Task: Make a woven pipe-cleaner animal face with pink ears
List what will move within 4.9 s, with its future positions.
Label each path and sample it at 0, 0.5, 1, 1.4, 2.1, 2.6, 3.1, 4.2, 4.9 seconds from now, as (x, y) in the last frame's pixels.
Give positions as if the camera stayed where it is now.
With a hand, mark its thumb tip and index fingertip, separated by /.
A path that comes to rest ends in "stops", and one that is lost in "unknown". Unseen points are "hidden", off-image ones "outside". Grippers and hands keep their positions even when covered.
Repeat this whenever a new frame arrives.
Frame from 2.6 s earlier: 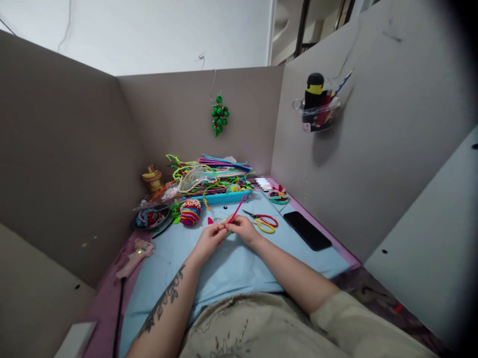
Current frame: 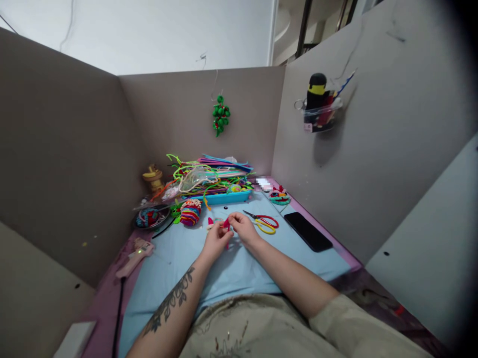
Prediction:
left hand: (235, 231)/(230, 229) (229, 230)/(228, 232) (229, 232)/(230, 237) (227, 231)/(229, 236) (227, 229)/(227, 231) (223, 229)/(224, 228) (225, 231)/(223, 225) (217, 223)/(208, 225) (222, 224)/(215, 223)
right hand: (229, 217)/(229, 222) (231, 218)/(231, 223) (231, 220)/(232, 224) (230, 223)/(230, 225) (229, 221)/(232, 226) (230, 228)/(228, 231) (228, 236)/(226, 236) (227, 225)/(224, 223) (227, 225)/(229, 228)

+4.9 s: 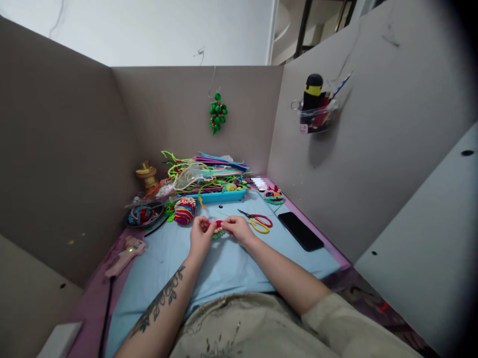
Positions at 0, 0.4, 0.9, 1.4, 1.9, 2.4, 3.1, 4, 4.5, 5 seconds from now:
hot pink pipe cleaner: (219, 224) (218, 223) (219, 226) (219, 226) (219, 221) (216, 221) (225, 239) (217, 231) (217, 227) (219, 231)
left hand: (216, 223)/(209, 222) (216, 225)/(216, 219) (215, 227)/(219, 223) (215, 227)/(218, 224) (221, 229)/(220, 226) (217, 223)/(217, 226) (225, 234)/(226, 241) (216, 224)/(215, 230) stops
right hand: (221, 225)/(223, 228) (223, 222)/(225, 226) (222, 226)/(225, 228) (221, 227)/(224, 228) (223, 221)/(225, 223) (220, 223)/(223, 227) (221, 226)/(219, 227) (221, 231)/(214, 226) (219, 230)/(214, 222) (220, 232)/(213, 227)

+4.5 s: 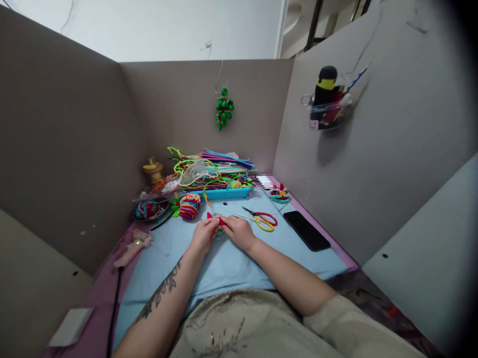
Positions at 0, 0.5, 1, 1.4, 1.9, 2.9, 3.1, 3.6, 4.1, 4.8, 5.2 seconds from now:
left hand: (221, 219)/(220, 224) (220, 222)/(220, 225) (220, 222)/(221, 225) (221, 223)/(221, 221) (223, 226)/(224, 220) (221, 224)/(220, 219) (221, 224)/(221, 220) (225, 229)/(228, 226) (227, 229)/(226, 232) (223, 225)/(224, 224) (223, 225)/(224, 224)
right hand: (224, 226)/(218, 218) (224, 228)/(217, 223) (223, 227)/(220, 220) (224, 225)/(224, 227) (225, 224)/(226, 226) (224, 223)/(226, 225) (224, 225)/(226, 226) stops

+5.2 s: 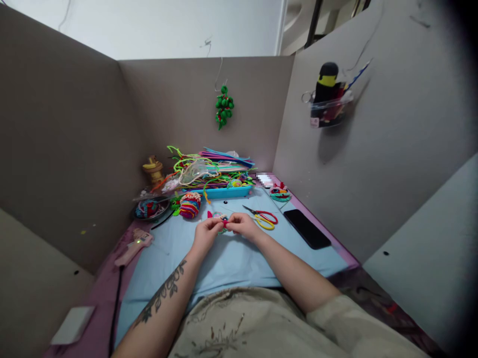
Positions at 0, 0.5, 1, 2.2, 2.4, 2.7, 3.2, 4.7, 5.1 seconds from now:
right hand: (227, 225)/(228, 227) (226, 227)/(227, 227) (227, 227)/(223, 227) (228, 224)/(227, 228) (228, 220)/(229, 223) (226, 224)/(227, 226) (226, 224)/(227, 227) (224, 223)/(222, 216) (226, 221)/(222, 220)

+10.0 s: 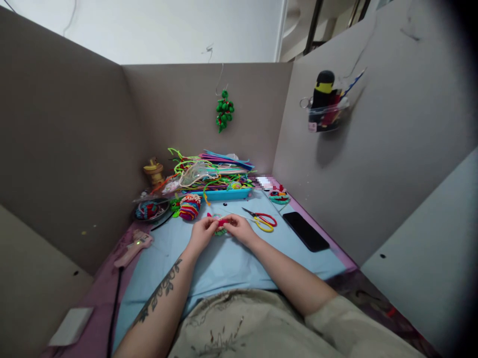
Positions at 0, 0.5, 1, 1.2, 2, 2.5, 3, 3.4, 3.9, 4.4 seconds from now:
left hand: (220, 222)/(220, 224) (222, 222)/(222, 223) (220, 221)/(218, 218) (217, 219)/(213, 214) (223, 226)/(218, 213) (224, 226)/(224, 226) (223, 226)/(222, 235) (222, 225)/(222, 234) (222, 225)/(223, 234) (225, 227)/(226, 235)

